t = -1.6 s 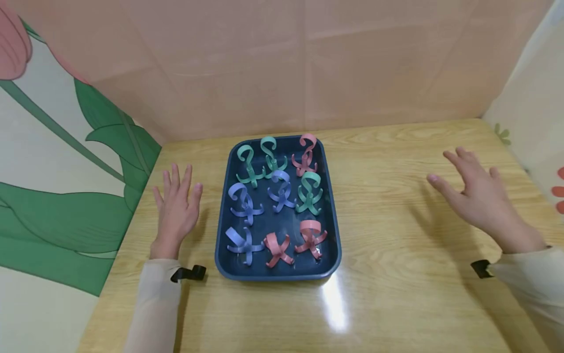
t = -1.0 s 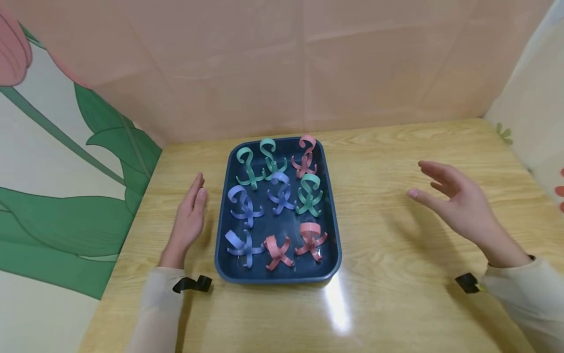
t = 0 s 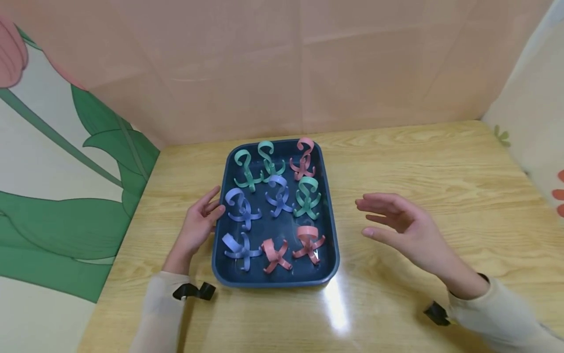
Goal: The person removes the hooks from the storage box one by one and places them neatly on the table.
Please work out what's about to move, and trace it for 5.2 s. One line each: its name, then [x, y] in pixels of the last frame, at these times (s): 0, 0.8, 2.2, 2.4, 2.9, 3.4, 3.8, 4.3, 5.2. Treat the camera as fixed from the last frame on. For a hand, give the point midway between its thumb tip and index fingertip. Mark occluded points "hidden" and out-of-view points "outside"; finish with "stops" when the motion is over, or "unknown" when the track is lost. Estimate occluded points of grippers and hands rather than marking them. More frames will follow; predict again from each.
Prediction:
pink plastic hook: [308, 243] [308, 243] [307, 245] [306, 246] [312, 240] [337, 209] [353, 190] [356, 172] [346, 158]
right hand: [375, 214] [326, 232] [312, 241] [312, 242] [318, 235] [349, 200] [364, 181] [366, 160] [357, 142]

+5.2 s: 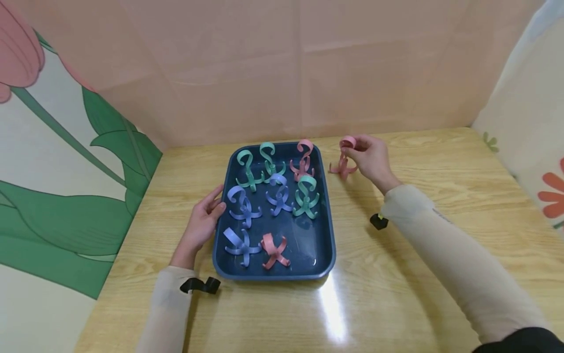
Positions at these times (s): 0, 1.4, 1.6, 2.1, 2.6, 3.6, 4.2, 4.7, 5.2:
right hand: [354, 146] [350, 145] [352, 139] [354, 136] [340, 156] [311, 182] stops

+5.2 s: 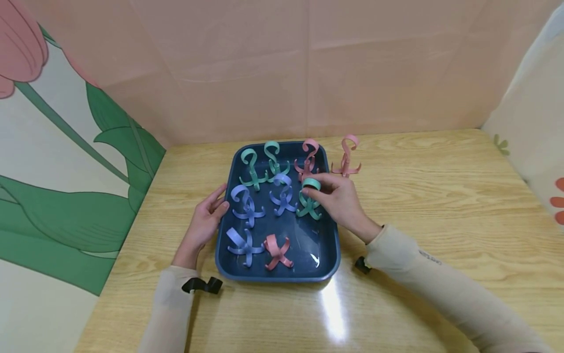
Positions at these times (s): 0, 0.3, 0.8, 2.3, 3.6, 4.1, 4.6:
green plastic hook: [309, 199] [309, 199] [311, 196] [383, 169] [384, 157] stops
right hand: [314, 186] [314, 187] [317, 182] [397, 151] [396, 137] [393, 139] [392, 141]

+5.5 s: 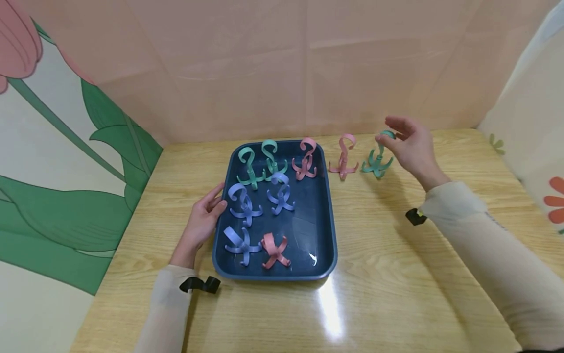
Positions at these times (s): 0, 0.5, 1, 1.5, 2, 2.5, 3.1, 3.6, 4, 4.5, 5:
right hand: [391, 127] [375, 124] [345, 136] [326, 142] [317, 143] [314, 143] stops

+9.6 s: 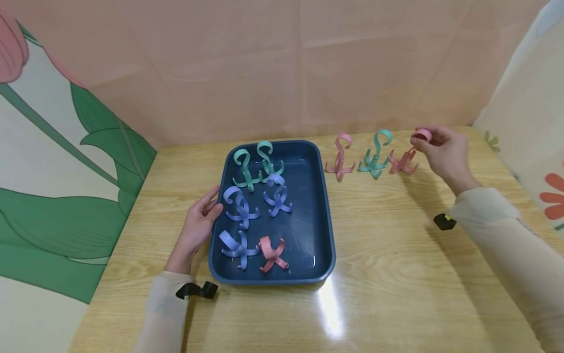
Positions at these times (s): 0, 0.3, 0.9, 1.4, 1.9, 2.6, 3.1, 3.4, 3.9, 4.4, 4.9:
right hand: [424, 137] [424, 137] [434, 126] [422, 132] [392, 155] [340, 199] [306, 224] [289, 235] [274, 243] [274, 249] [275, 249]

